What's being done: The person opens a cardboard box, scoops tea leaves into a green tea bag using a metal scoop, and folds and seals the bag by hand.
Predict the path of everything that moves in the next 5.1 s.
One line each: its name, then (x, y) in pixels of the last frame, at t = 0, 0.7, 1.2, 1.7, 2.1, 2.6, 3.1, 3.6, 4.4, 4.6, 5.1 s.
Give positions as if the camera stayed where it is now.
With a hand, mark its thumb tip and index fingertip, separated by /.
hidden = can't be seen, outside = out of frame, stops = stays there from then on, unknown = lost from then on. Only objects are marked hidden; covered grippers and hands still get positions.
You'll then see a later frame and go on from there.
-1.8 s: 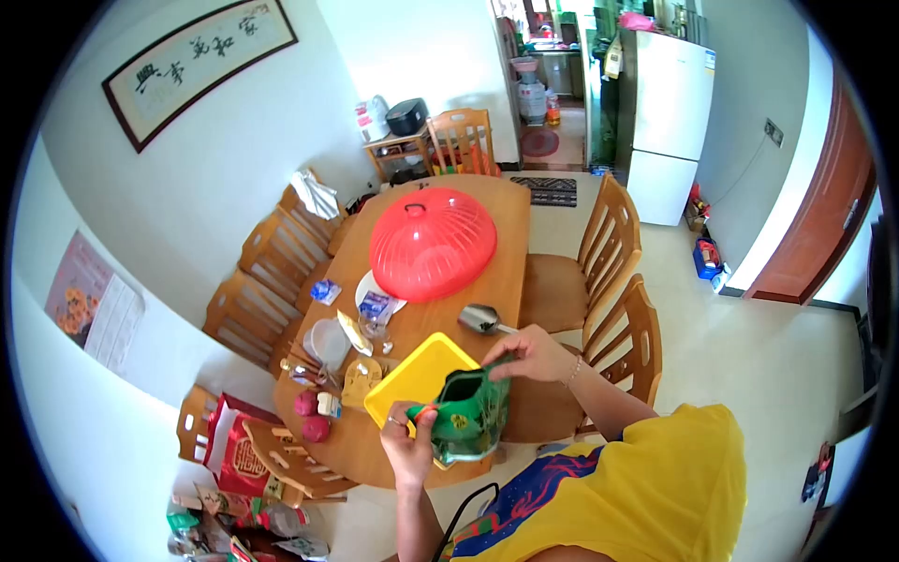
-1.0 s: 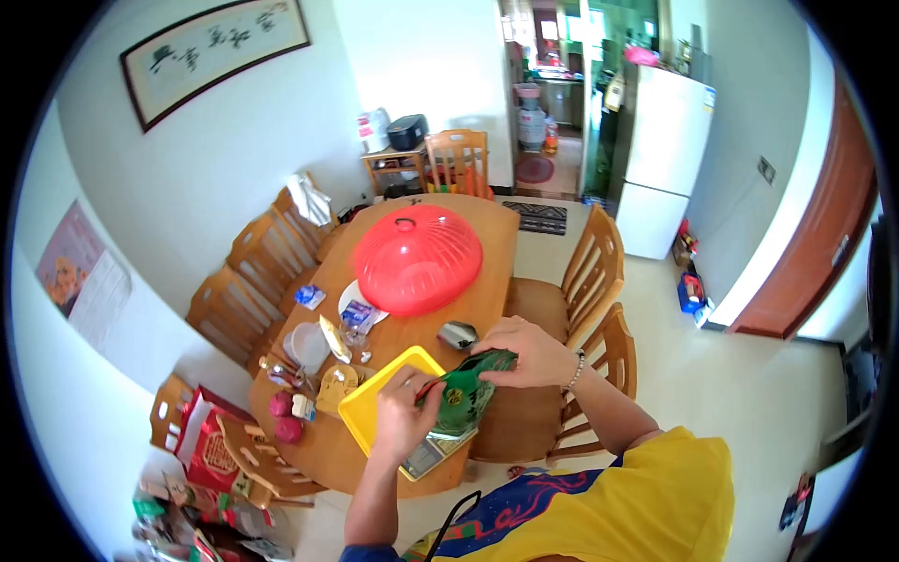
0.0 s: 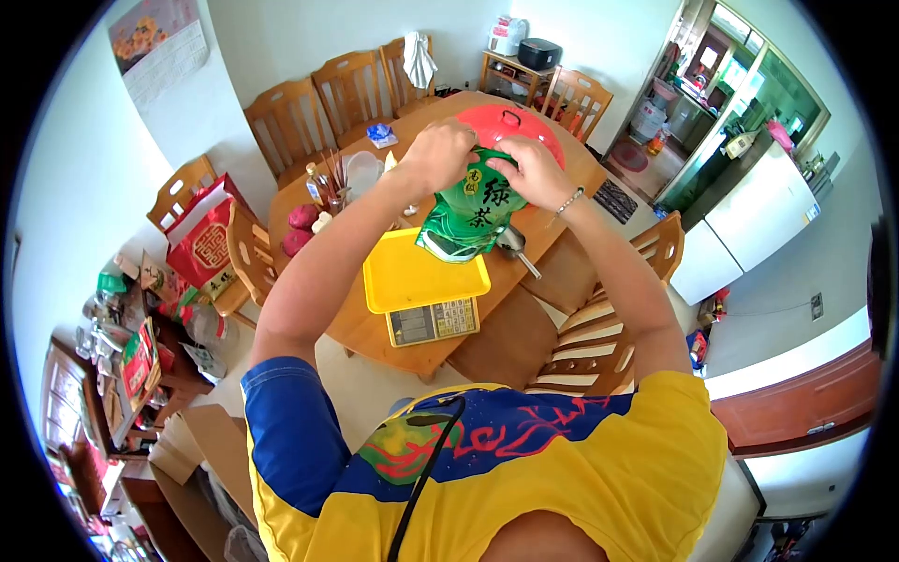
green tea pouch: (471, 208) (456, 214) (450, 209) (441, 205) (437, 197) (449, 189) (472, 173) (490, 166) (511, 173) (523, 176) (563, 205)
left hand: (472, 159)/(465, 153) (443, 154)/(444, 144) (437, 146)/(434, 138) (435, 140)/(427, 134) (428, 139)/(422, 131) (430, 131)/(426, 122) (433, 121)/(427, 112) (444, 109)/(440, 105) (439, 109)/(442, 109) (451, 114)/(454, 115) (496, 150)/(490, 143)
right hand: (492, 164)/(500, 158) (469, 157)/(472, 145) (467, 152)/(472, 142) (464, 144)/(470, 137) (470, 142)/(472, 134) (475, 131)/(477, 124) (479, 124)/(483, 117) (489, 118)/(488, 109) (529, 124)/(518, 121) (532, 135)/(526, 132) (538, 155)/(530, 147)

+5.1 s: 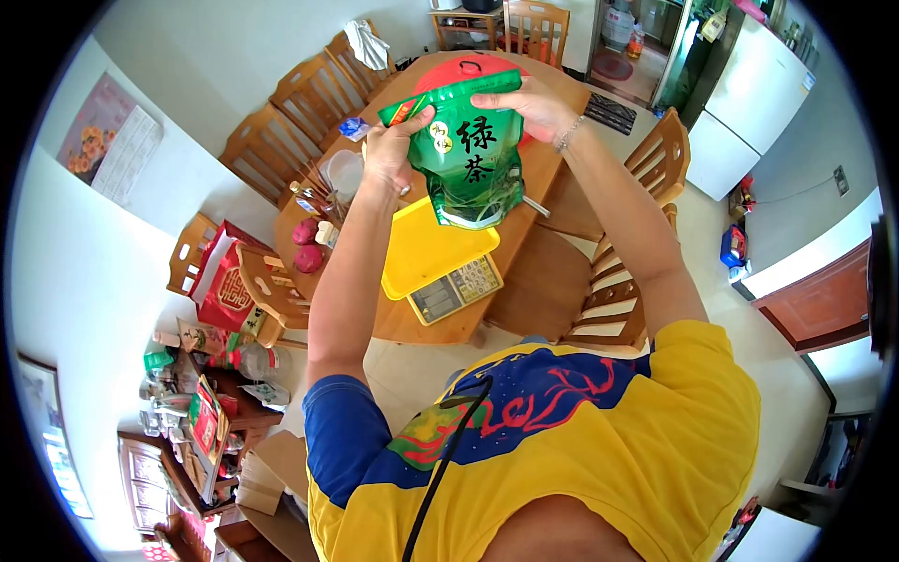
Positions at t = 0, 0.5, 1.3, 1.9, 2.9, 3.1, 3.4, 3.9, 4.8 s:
green tea pouch: (468, 150) (483, 153) (552, 157) (600, 201) (572, 256) (573, 267) (551, 277) hidden hidden
left hand: (432, 109)/(427, 104) (461, 126)/(453, 113) (530, 136)/(479, 127) (578, 182)/(553, 171) (568, 244)/(561, 241) (544, 235)/(536, 235) (463, 260)/(455, 263) (330, 398)/(329, 400) (219, 414)/(221, 419)
right hand: (476, 98)/(468, 92) (470, 122)/(469, 111) (543, 127)/(543, 117) (607, 198)/(612, 198) (582, 272)/(592, 272) (592, 230)/(605, 231) (554, 181)/(555, 177) (335, 340)/(334, 337) (212, 409)/(212, 408)

